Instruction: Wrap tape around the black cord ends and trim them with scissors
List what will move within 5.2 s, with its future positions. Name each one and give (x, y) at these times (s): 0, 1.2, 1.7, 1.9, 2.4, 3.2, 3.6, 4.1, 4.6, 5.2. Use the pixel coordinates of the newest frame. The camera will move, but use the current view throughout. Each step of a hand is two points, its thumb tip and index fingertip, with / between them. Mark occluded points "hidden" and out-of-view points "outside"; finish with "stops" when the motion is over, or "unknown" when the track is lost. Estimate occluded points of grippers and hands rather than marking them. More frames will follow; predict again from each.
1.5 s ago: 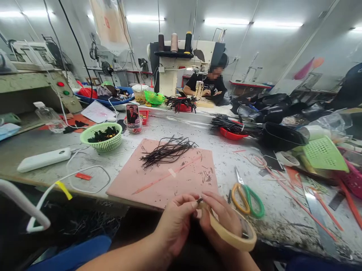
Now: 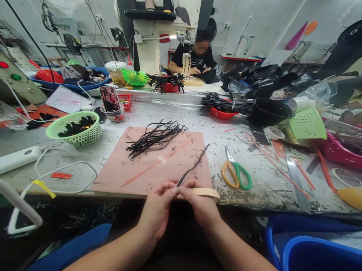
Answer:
roll of beige masking tape: (204, 194) (204, 193) (206, 188) (204, 186) (202, 185) (204, 190) (262, 161) (261, 175) stops
scissors with green and orange handles: (234, 169) (234, 169) (234, 169) (234, 169) (234, 169) (234, 169) (234, 169) (232, 163) (216, 216) (204, 217)
black cord: (195, 166) (203, 173) (205, 176) (204, 174) (199, 172) (176, 161) (180, 155) (182, 155) (182, 157) (180, 159)
left hand: (179, 188)/(176, 190) (182, 188)/(177, 191) (183, 188)/(181, 192) (185, 190)/(182, 198) (185, 194)/(184, 204) (179, 187)/(175, 194) (178, 180)/(174, 186) (182, 183)/(178, 185) (180, 185)/(176, 186) (177, 187)/(174, 188)
right hand: (180, 189)/(183, 191) (182, 191)/(178, 188) (183, 186)/(182, 189) (183, 187)/(179, 189) (184, 193)/(184, 192) (185, 180)/(182, 185) (238, 159)/(233, 155) (234, 174)/(233, 165) (210, 228)/(198, 209) (199, 228)/(188, 212)

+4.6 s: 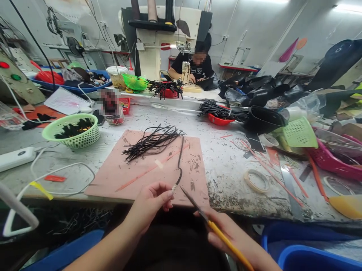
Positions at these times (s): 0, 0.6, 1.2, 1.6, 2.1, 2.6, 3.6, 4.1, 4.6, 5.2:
scissors with green and orange handles: (210, 224) (199, 224) (215, 182) (217, 163) (224, 169) stops
black cord: (179, 162) (178, 164) (175, 172) (174, 167) (149, 146) hidden hidden hidden hidden hidden
black cord: hidden hidden hidden hidden hidden (124, 177) (148, 174) (155, 173) (153, 172) (157, 172)
left hand: (176, 191)/(172, 192) (173, 193)/(170, 194) (179, 204)/(174, 189) (178, 208)/(181, 204) (127, 157)/(126, 157) (119, 178)/(118, 172) (112, 199)/(114, 200) unknown
right hand: (205, 235)/(194, 216) (194, 236)/(183, 218) (208, 181)/(210, 175) (217, 163)/(214, 160) (171, 134)/(168, 135) (142, 160)/(141, 161) (186, 150)/(187, 150) (191, 145)/(190, 143) (191, 147)/(191, 144) (191, 148)/(192, 146)

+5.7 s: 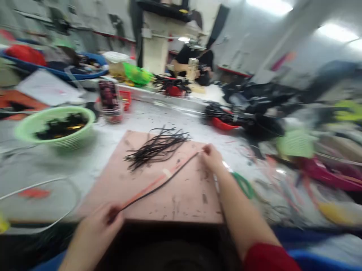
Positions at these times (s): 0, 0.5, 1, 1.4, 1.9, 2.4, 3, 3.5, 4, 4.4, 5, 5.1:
roll of beige masking tape: (264, 191) (270, 185) (261, 194) (249, 231) (253, 242) (258, 242) (264, 230) (260, 228) (270, 235) (267, 231) (275, 227) (273, 226)
black cord: (164, 183) (188, 171) (223, 174) (223, 179) (221, 179) (216, 182) (215, 177) (217, 177) (217, 179) (228, 191) (230, 199) (228, 184)
left hand: (126, 213)/(124, 213) (171, 196)/(163, 188) (214, 196)/(209, 194) (214, 213)/(208, 211) (212, 220)/(207, 219) (211, 218)/(203, 217) (207, 207)/(201, 207) (208, 207)/(205, 209) (207, 206)/(204, 210) (213, 210)/(201, 214) (213, 212)/(206, 218) (214, 214)/(204, 220)
right hand: (204, 153)/(201, 151) (253, 176)/(254, 182) (255, 192)/(255, 194) (214, 213)/(225, 218) (213, 219)/(221, 228) (212, 214)/(214, 214) (209, 210)/(210, 213) (205, 206)/(209, 211) (207, 207)/(205, 208) (206, 210)/(204, 211) (208, 208)/(206, 208) (207, 212)/(208, 214)

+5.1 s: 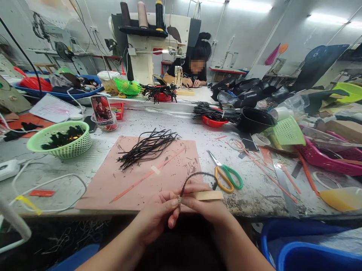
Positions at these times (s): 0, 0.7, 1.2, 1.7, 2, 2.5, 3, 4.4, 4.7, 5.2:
roll of beige masking tape: (207, 196) (204, 196) (231, 177) (252, 184) (263, 188) stops
scissors with green and orange handles: (224, 172) (224, 172) (224, 172) (224, 172) (222, 170) (199, 226) (187, 226) (220, 175) stops
black cord: (199, 173) (200, 182) (209, 172) (192, 165) (189, 165) (186, 167) (182, 169) hidden hidden hidden
bundle of black cords: (147, 147) (147, 147) (147, 147) (147, 147) (147, 147) (147, 147) (147, 147) (147, 147) (142, 150) (136, 145)
left hand: (182, 199)/(177, 207) (179, 197)/(178, 209) (167, 195)/(166, 202) (177, 190)/(175, 198) (175, 191)/(173, 198) (172, 192)/(170, 198) (166, 193)/(163, 201) (118, 160)/(116, 164) (112, 165)/(104, 171) (110, 188)/(116, 196)
right hand: (179, 199)/(182, 201) (180, 197)/(178, 198) (213, 170)/(205, 167) (246, 173)/(251, 175) (230, 182)/(227, 165) (198, 245)/(186, 223) (190, 244)/(178, 221) (198, 162)/(196, 158) (155, 160)/(154, 155) (140, 147)/(145, 142)

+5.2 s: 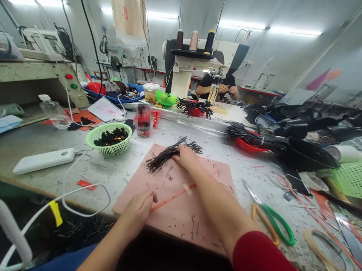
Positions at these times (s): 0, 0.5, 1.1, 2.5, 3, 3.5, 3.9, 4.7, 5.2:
roll of beige masking tape: (327, 250) (327, 250) (327, 250) (327, 250) (327, 250) (326, 237) (284, 254) (264, 260) (260, 251)
black cord: hidden (167, 212) (180, 194) (186, 194) (190, 192) (197, 183) (232, 190) (230, 195) (236, 198)
left hand: (151, 195)/(155, 205) (166, 213)/(165, 184) (141, 218)/(141, 216) (145, 217)/(146, 221) (146, 216)/(147, 220) (178, 204)/(176, 206) (216, 215)/(212, 217) (221, 226)/(212, 222) (222, 228)/(217, 231)
right hand: (174, 155)/(178, 151) (172, 213)/(165, 209) (226, 171)/(224, 173) (223, 174)/(224, 176) (223, 173)/(222, 174) (313, 235)/(311, 234) (260, 235)/(270, 251) (228, 243)/(227, 239) (237, 240)/(238, 228)

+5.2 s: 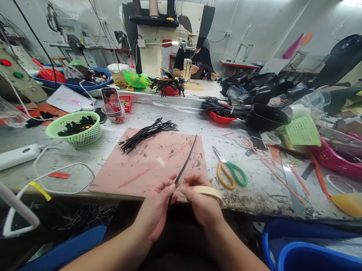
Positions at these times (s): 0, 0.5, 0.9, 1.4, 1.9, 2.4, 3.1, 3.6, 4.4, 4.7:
roll of beige masking tape: (206, 194) (201, 192) (204, 195) (206, 191) (207, 189) (205, 185) (204, 187) (227, 183) (260, 177) (260, 177)
scissors with green and orange handles: (228, 169) (228, 169) (228, 169) (228, 169) (228, 169) (228, 169) (228, 169) (228, 169) (204, 211) (197, 213)
black cord: (187, 160) (189, 160) (189, 160) (200, 169) (203, 163) (201, 171) (203, 187) (183, 144) (178, 156) (178, 157)
left hand: (176, 184)/(173, 187) (176, 186)/(176, 190) (176, 186)/(175, 189) (179, 187)/(178, 192) (179, 187)/(176, 201) (183, 193)/(180, 196) (178, 185)/(172, 195) (173, 179)/(168, 186) (172, 183)/(169, 188) (170, 186)/(167, 191)
right hand: (182, 188)/(187, 181) (179, 186)/(186, 181) (177, 187)/(178, 188) (179, 188)/(179, 187) (182, 189)/(179, 192) (178, 188)/(181, 191) (192, 177)/(186, 180) (251, 173)/(257, 181) (204, 231)/(195, 204) (198, 240)/(189, 209)

